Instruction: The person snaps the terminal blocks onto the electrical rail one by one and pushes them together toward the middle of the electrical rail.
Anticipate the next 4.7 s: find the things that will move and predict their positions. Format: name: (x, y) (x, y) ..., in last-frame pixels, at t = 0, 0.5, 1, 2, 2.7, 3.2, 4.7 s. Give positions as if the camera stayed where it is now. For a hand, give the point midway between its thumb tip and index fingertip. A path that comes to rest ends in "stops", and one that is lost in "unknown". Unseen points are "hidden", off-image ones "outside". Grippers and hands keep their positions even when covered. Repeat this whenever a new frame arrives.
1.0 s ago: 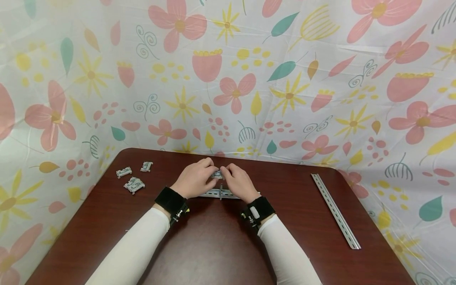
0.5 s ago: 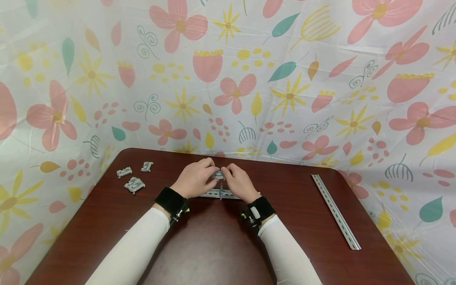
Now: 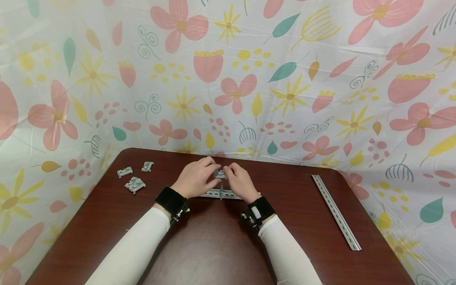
gray terminal block: (220, 173) (222, 171) (222, 169) (223, 164) (225, 164) (226, 165) (228, 171)
left hand: (227, 174) (225, 175) (223, 170) (228, 167) (226, 166) (221, 170) (217, 195)

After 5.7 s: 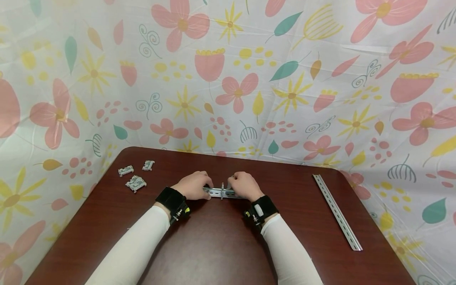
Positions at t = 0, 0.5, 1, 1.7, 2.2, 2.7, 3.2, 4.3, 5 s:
right hand: (239, 183) (237, 188) (237, 189) (236, 190) (236, 191) (237, 191) stops

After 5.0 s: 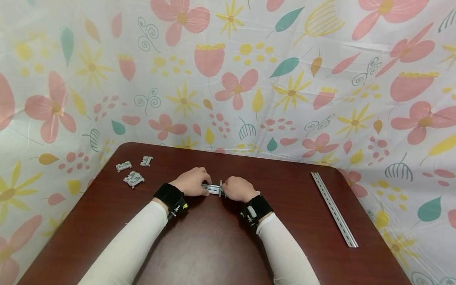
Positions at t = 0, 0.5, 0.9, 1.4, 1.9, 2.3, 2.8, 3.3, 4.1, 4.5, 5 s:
gray terminal block: (124, 165) (124, 165) (124, 165) hidden hidden hidden hidden hidden (142, 155) (150, 153) (160, 152)
left hand: (216, 190) (207, 181) (181, 169) (150, 160) (135, 158) (136, 165) (138, 166) (138, 165) (150, 155) (159, 152) (169, 152)

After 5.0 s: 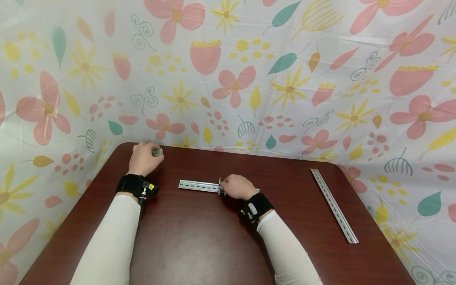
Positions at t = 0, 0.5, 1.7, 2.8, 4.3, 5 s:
gray terminal block: (157, 152) (168, 154) (181, 156) (202, 164) (211, 168) (214, 170)
left hand: (167, 151) (179, 153) (193, 156) (212, 166) (223, 170) (225, 171)
right hand: (232, 188) (232, 187) (232, 185) (227, 177) (222, 176) (226, 173)

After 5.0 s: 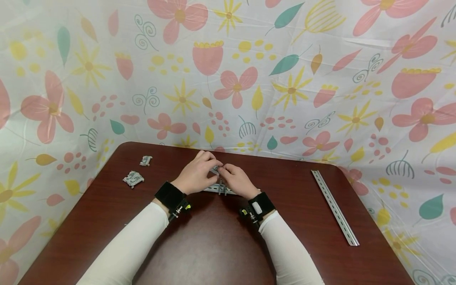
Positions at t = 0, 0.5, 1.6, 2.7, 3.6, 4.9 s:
left hand: (226, 172) (225, 173) (221, 168) (222, 163) (222, 163) (224, 166)
right hand: (227, 173) (228, 173) (229, 172) (228, 169) (229, 167) (231, 164)

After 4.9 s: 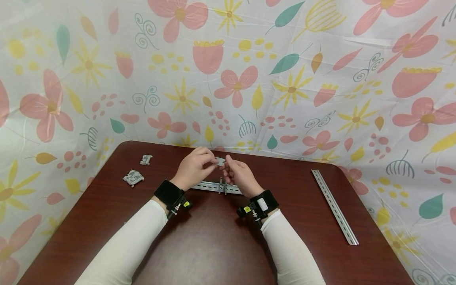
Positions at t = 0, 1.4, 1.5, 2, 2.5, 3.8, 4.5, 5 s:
gray terminal block: (221, 162) (222, 163) (223, 163) (226, 162) (228, 163) (231, 173) (231, 181) (230, 184)
left hand: (224, 165) (226, 168) (226, 168) (226, 169) (223, 174) (217, 185) stops
right hand: (231, 163) (231, 165) (232, 165) (236, 165) (238, 167) (243, 173) (242, 178) (242, 181)

